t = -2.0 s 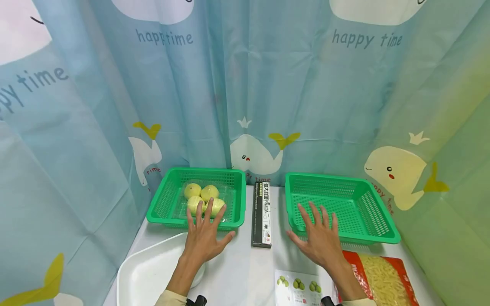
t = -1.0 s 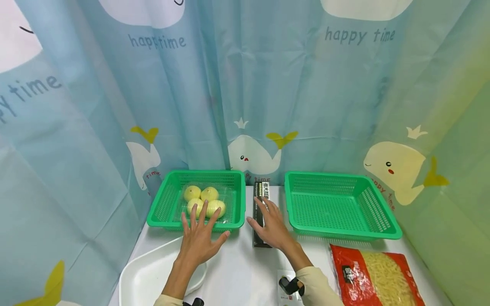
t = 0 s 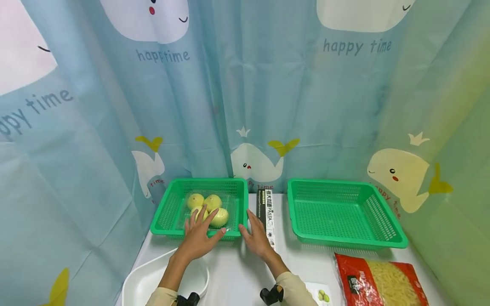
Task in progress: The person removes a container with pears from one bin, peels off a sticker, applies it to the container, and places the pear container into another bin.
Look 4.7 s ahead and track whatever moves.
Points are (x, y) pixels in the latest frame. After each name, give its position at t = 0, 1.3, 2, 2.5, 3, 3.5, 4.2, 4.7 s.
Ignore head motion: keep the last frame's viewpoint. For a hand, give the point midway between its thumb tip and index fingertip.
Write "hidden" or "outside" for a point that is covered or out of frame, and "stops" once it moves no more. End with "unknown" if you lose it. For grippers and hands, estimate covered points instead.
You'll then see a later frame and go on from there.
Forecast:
left hand: (231, 219) (207, 200) unknown

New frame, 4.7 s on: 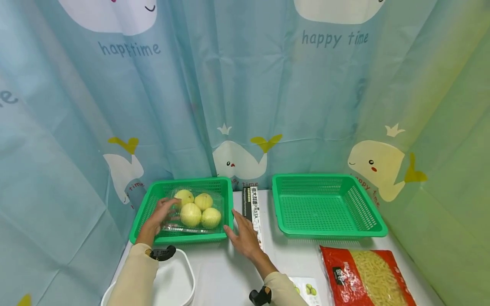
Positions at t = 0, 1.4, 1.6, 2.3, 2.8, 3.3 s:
clear plastic container of pears: (196, 211) (193, 203) (192, 203) (197, 207) (209, 230) (233, 271)
left hand: (183, 199) (175, 196) (174, 196) (175, 200) (186, 222) (211, 252)
right hand: (238, 218) (238, 225) (238, 224) (251, 218) (266, 218) (274, 223)

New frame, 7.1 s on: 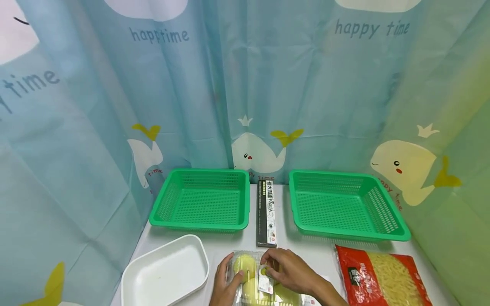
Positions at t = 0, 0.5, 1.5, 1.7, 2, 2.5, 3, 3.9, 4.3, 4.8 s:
left hand: (248, 262) (252, 260) (261, 261) (265, 257) (264, 257) (263, 264) (262, 262) (257, 258) (249, 255) (243, 255)
right hand: (271, 269) (273, 260) (278, 268) (276, 269) (276, 263) (277, 259) (276, 259) (276, 264) (293, 260) (298, 260)

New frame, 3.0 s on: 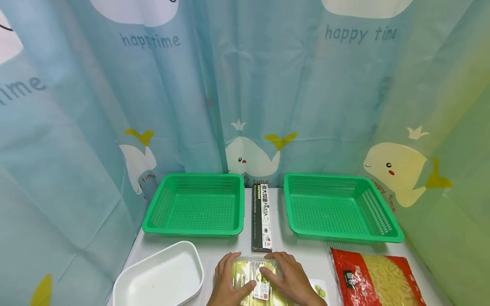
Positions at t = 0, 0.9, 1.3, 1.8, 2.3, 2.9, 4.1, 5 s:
clear plastic container of pears: (258, 285) (256, 285) (258, 286) (258, 286) (260, 285) (279, 279) (337, 236) (342, 216)
white pear label sticker: (262, 284) (262, 283) (262, 284) (260, 283) (260, 281) (280, 275) (344, 227) (343, 205)
left hand: (257, 267) (252, 263) (245, 260) (238, 260) (240, 261) (249, 249) (293, 211) (301, 211)
right hand: (271, 264) (271, 269) (288, 264) (293, 264) (293, 257) (313, 247) (379, 211) (382, 192)

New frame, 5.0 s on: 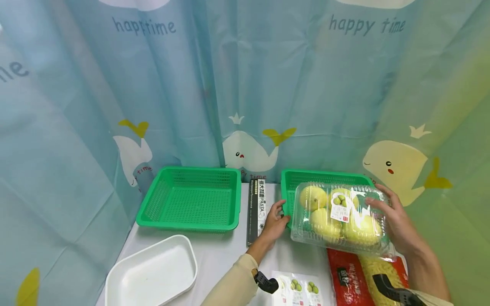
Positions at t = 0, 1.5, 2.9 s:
clear plastic container of pears: (340, 216) (317, 201) (325, 208)
white pear label sticker: (341, 205) (314, 190) (331, 199)
right hand: (382, 192) (348, 176) unknown

